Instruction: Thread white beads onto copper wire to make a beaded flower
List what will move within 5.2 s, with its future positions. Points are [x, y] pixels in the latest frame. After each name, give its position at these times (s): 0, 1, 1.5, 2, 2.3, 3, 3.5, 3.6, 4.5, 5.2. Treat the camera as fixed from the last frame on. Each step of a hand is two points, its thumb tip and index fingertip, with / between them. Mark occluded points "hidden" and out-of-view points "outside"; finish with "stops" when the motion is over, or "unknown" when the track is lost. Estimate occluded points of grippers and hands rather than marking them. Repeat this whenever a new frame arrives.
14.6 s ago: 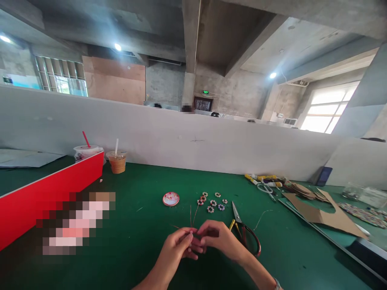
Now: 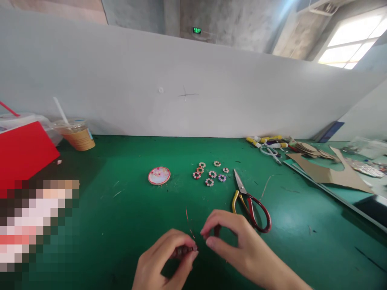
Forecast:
copper wire strung with white beads: [193, 248] [203, 259] [205, 266] [192, 251] [191, 250] [201, 269] [198, 246] [199, 247] [198, 245] [196, 243]
left hand: [189, 250]/[194, 253] [195, 259]/[203, 264] unknown
right hand: [208, 239]/[205, 244] [203, 254]/[203, 252] [210, 224]/[212, 228] [205, 244]/[200, 246] [206, 242]/[206, 259] [199, 236]/[209, 250] [201, 252]/[203, 253] [200, 253]/[202, 253] [197, 247]/[202, 243] [203, 245]/[204, 251]

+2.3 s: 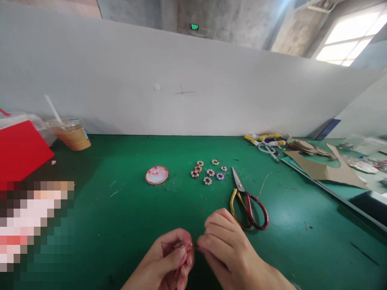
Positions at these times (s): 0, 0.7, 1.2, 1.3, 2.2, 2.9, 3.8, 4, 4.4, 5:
copper wire strung with white beads: [188, 250] [198, 269] [195, 246] [195, 247] [195, 244] [193, 242] [195, 246] [202, 262] [208, 272] [202, 259]
left hand: [189, 247]/[190, 247] [206, 273]/[205, 277] [184, 249]/[194, 248] [184, 249]/[195, 248] [194, 242]/[199, 249] [198, 237]/[197, 253] [200, 244]/[197, 257] [207, 257]/[205, 269] [212, 275]/[211, 285] [201, 258]/[202, 272]
right hand: [203, 242]/[203, 258] [196, 236]/[206, 250] [198, 252]/[200, 253] [196, 253]/[199, 253] [193, 247]/[199, 243] [200, 245]/[202, 250] [197, 257]/[206, 274] [199, 226]/[213, 252] [198, 249]/[219, 265] [207, 258]/[208, 258]

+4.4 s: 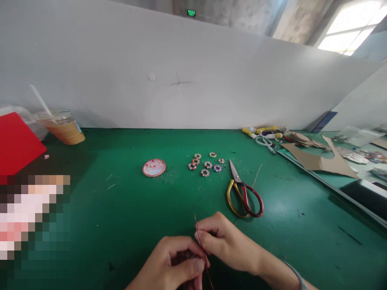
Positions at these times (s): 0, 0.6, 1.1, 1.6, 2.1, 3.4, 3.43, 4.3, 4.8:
copper wire strung with white beads: [204, 256] [198, 245] [196, 240] [194, 240] [202, 254] [196, 246] [196, 246] [196, 240] [198, 240]
left hand: [207, 258]/[207, 267] [198, 244]/[198, 257] [189, 243]/[198, 242] [189, 240]/[197, 243] [199, 253]/[203, 260] [190, 250]/[194, 245] [189, 250]/[194, 245] [188, 258]/[196, 244] [194, 258]/[198, 245]
right hand: [195, 236]/[214, 250] [203, 244]/[204, 244] [198, 249]/[200, 244] [199, 235]/[199, 228] [199, 225]/[202, 226] [195, 253]/[198, 247] [195, 252]/[198, 247] [199, 252]/[200, 249] [199, 254]/[202, 250]

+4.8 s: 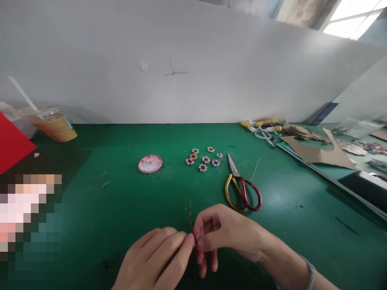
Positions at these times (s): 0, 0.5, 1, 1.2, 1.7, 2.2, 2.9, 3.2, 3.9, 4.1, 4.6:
copper wire strung with white beads: [193, 238] [194, 241] [195, 245] [196, 245] [193, 244] [193, 242] [195, 252] [194, 244] [190, 246] [190, 247] [180, 241]
left hand: [189, 258]/[194, 242] [186, 252]/[194, 245] [186, 248]/[197, 246] [189, 255]/[199, 251] [182, 251]/[193, 244] [179, 245]/[192, 245] [200, 250]/[191, 263] [197, 237]/[192, 261] [195, 250]/[188, 264] [195, 257]/[185, 270] [184, 232]/[178, 259]
right hand: [195, 253]/[198, 247] [195, 252]/[197, 246] [200, 259]/[198, 250] [200, 258]/[198, 251] [198, 253]/[197, 247] [197, 247]/[196, 242] [210, 254]/[199, 260] [206, 248]/[200, 252] [209, 258]/[207, 261] [212, 256]/[209, 261] [183, 289]/[208, 275]

